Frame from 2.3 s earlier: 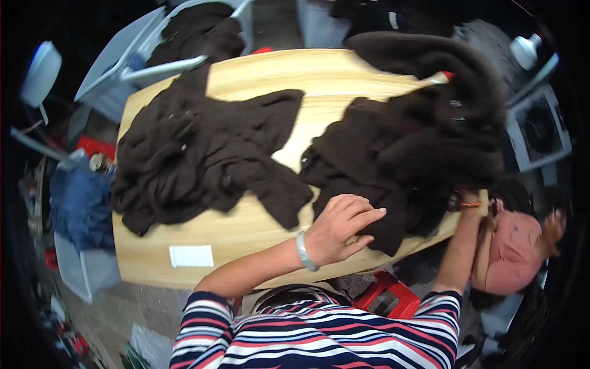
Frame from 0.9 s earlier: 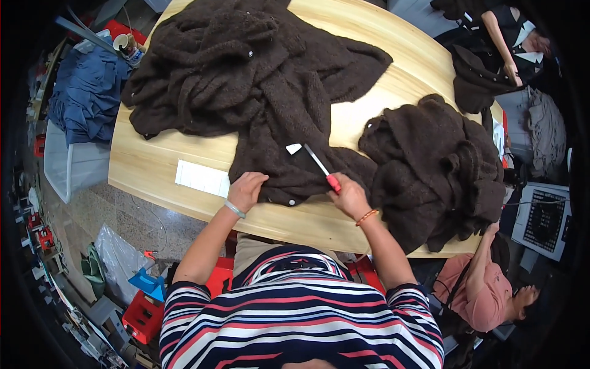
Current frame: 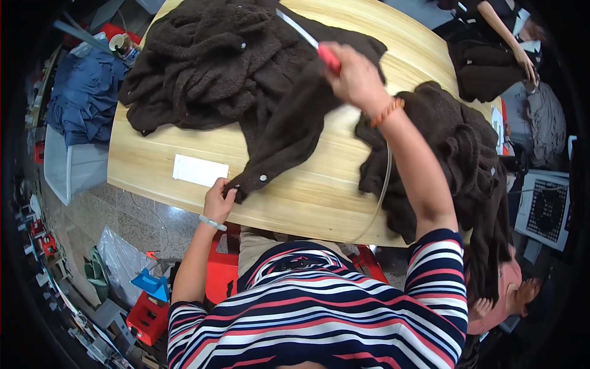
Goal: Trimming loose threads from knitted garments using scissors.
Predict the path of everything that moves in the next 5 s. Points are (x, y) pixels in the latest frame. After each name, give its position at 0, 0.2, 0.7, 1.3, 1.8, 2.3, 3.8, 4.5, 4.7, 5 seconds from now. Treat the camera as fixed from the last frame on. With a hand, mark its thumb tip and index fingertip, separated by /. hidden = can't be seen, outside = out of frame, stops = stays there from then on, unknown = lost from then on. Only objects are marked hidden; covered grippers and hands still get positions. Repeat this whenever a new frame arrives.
red air blow gun with metal nozzle: (325, 54) (326, 133) (350, 145) (357, 145) (346, 129) (330, 187) (413, 176) (279, 111) (275, 109) (381, 99)
dark brown knitted cardigan: (286, 129) (269, 140) (285, 127) (300, 142) (303, 147) (268, 183) (364, 145) (277, 175) (285, 170) (293, 169)
left hand: (238, 194)/(235, 188) (240, 189)/(230, 177) (288, 110)/(282, 109) (332, 251)/(334, 246) (214, 191)/(217, 189) (207, 180)/(203, 177) (336, 224)/(386, 54) (271, 213)/(270, 202) (274, 212)/(273, 202) (280, 208)/(281, 202)
right hand: (331, 67)/(331, 45) (324, 144)/(323, 124) (346, 158)/(345, 139) (347, 158)/(352, 137) (340, 138)/(346, 125) (319, 194)/(321, 182) (404, 184)/(406, 175) (286, 134)/(296, 115) (283, 126)/(292, 116) (376, 118)/(382, 113)

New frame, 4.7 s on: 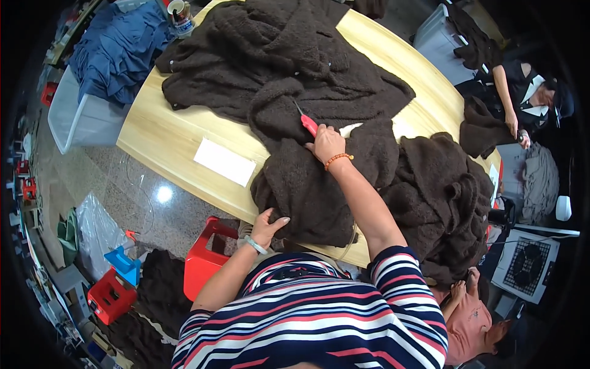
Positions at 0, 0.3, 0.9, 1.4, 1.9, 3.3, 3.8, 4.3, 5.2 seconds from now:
red air blow gun with metal nozzle: (308, 123) (402, 136) (382, 212) (364, 222) (362, 232) (357, 234) (365, 234) (352, 255) (350, 249)
dark brown knitted cardigan: (313, 180) (326, 181) (337, 180) (334, 179) (335, 179) (338, 180) (334, 182) (330, 183) (326, 182)
left hand: (287, 219)/(286, 209) (293, 216)/(295, 211) (330, 173)/(326, 167) (322, 179)/(323, 175) (314, 165)/(312, 165) (323, 174)/(328, 167) (309, 200)/(306, 197) (300, 193)/(300, 193) (305, 214)/(306, 205)
right hand: (312, 140)/(322, 133) (395, 152)/(400, 149) (386, 226)/(385, 216) (368, 235)/(370, 228) (367, 246)/(367, 236) (367, 244)/(367, 235) (372, 245)/(370, 232) (362, 265)/(363, 257) (360, 259)/(355, 246)

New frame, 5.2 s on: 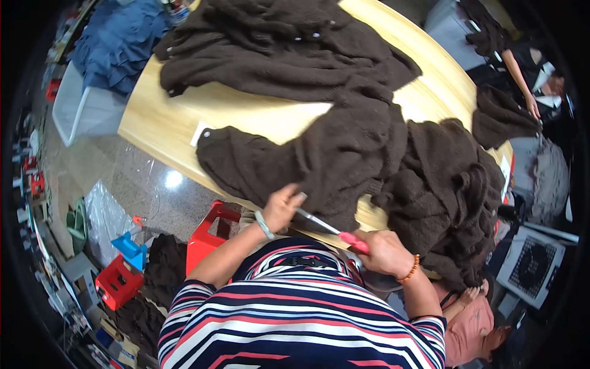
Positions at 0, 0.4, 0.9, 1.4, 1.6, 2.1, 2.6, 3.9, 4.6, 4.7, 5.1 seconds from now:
red air blow gun with metal nozzle: (349, 239) (338, 187) (352, 220) (360, 213) (359, 218) (337, 157) (342, 164) (353, 221) (297, 138) (292, 140) (286, 139)
dark brown knitted cardigan: (327, 166) (317, 172) (327, 175) (327, 175) (328, 175) (306, 177) (311, 187) (335, 153) (277, 176) (274, 177) (269, 171)
left hand: (304, 199)/(306, 190) (294, 205)/(299, 195) (278, 195)/(281, 190) (297, 182)/(297, 178) (298, 186)/(298, 182) (291, 207)/(290, 199) (222, 148)/(217, 150) (256, 101)/(266, 87) (191, 167)/(193, 156) (192, 166)/(194, 155) (183, 139)/(182, 125)
right hand: (359, 250)/(354, 236) (347, 198)/(344, 184) (359, 234)/(358, 222) (369, 224)/(366, 212) (371, 228)/(369, 218) (344, 168)/(336, 150) (346, 181)/(343, 160) (353, 235)/(350, 214) (308, 149)/(311, 142) (303, 152)/(306, 143) (303, 149)/(303, 142)

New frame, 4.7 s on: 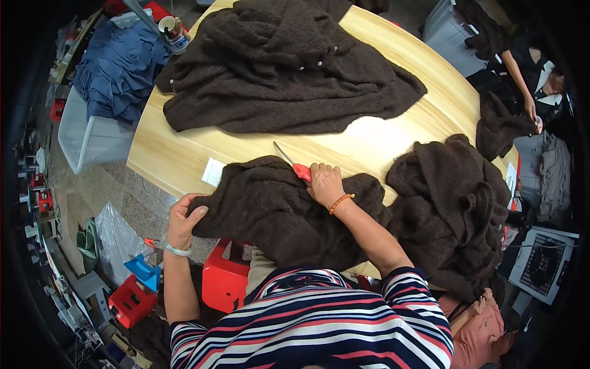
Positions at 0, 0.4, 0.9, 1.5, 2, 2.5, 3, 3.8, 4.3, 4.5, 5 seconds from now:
red air blow gun with metal nozzle: (301, 171) (295, 171) (426, 194) (388, 234) (357, 214) (372, 216) (354, 217) (284, 139) (524, 167) (538, 224) (534, 242)
dark brown knitted cardigan: (286, 212) (281, 207) (339, 198) (337, 190) (332, 190) (328, 199) (326, 195) (322, 198) (379, 194) (416, 206) (418, 231)
left hand: (206, 209)/(206, 196) (194, 182)/(192, 168) (277, 215)/(284, 206) (341, 212)/(351, 191) (335, 213)/(345, 194) (300, 184)/(302, 168) (280, 185)/(281, 174) (288, 223)/(293, 210) (334, 213)/(342, 195) (364, 212)/(365, 176) (326, 138)/(350, 133)
right hand: (312, 182)/(315, 173) (312, 181)/(311, 174) (426, 208)/(429, 200) (387, 245)/(392, 235) (359, 227)/(370, 221) (373, 227)/(376, 215) (357, 227)/(356, 215) (290, 156)/(287, 132) (491, 178)/(507, 144) (510, 226)/(532, 200) (519, 240)/(535, 225)

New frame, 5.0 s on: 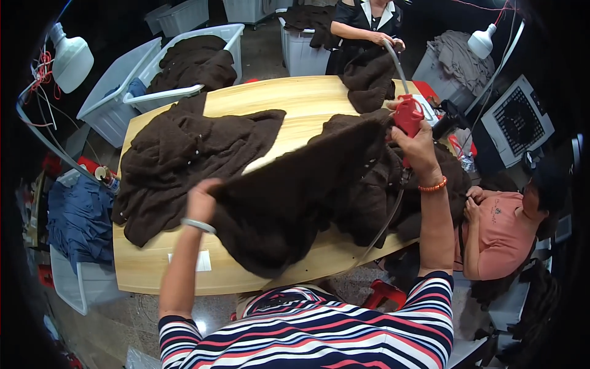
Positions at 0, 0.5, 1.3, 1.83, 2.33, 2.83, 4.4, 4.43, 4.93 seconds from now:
red air blow gun with metal nozzle: (407, 113) (306, 115) (312, 160) (262, 211) (256, 222) (215, 240) (194, 217) (191, 219) (217, 238)
dark brown knitted cardigan: (290, 203) (292, 186) (240, 231) (226, 250) (228, 246) (240, 251) (232, 253) stops
dark brown knitted cardigan: hidden hidden hidden (175, 155) (175, 155) (175, 155) (153, 136) (159, 135) (209, 185)
left hand: (209, 194)/(219, 181) (301, 169)/(290, 115) (130, 215)/(135, 199) (223, 232)/(199, 216) (236, 257)/(233, 246) (243, 268)/(239, 255) (95, 97)/(99, 74) (94, 101)/(98, 77) (166, 154)/(185, 137)
right hand: (391, 128)/(390, 104) (299, 148)/(283, 117) (317, 170)/(310, 155) (266, 221)/(257, 207) (260, 229)/(253, 220) (223, 242)/(220, 235) (198, 229)/(191, 213) (194, 230)/(188, 216) (220, 249)/(221, 236)

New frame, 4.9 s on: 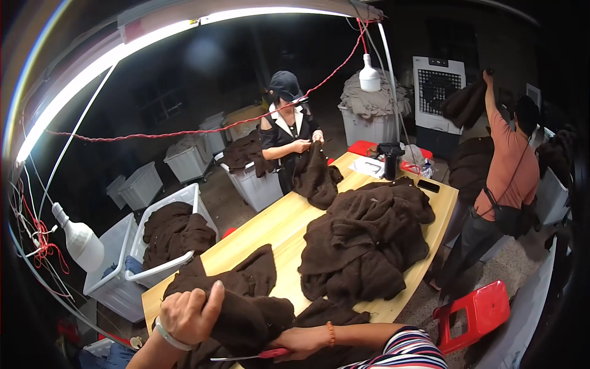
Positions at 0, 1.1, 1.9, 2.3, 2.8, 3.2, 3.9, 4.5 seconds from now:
red air blow gun with metal nozzle: (271, 353) (338, 224) (231, 285) (302, 319) (316, 304) (317, 294) (339, 329) (311, 349)
dark brown knitted cardigan: (244, 318) (277, 299) (266, 350) (298, 361) (315, 360) (310, 359) (312, 361) (307, 357)
left hand: (210, 302)/(219, 286) (228, 305)/(229, 299) outside outside (255, 356)/(237, 347) (224, 356)/(221, 355) (323, 364)/(310, 358) (319, 365)/(306, 360)
right hand: (278, 359)/(273, 352) (336, 244)/(325, 224) (247, 303)/(244, 289) (304, 327)/(300, 320) (325, 304)/(321, 300) (327, 296)/(321, 291) (349, 323)/(328, 326) (316, 349)/(316, 342)

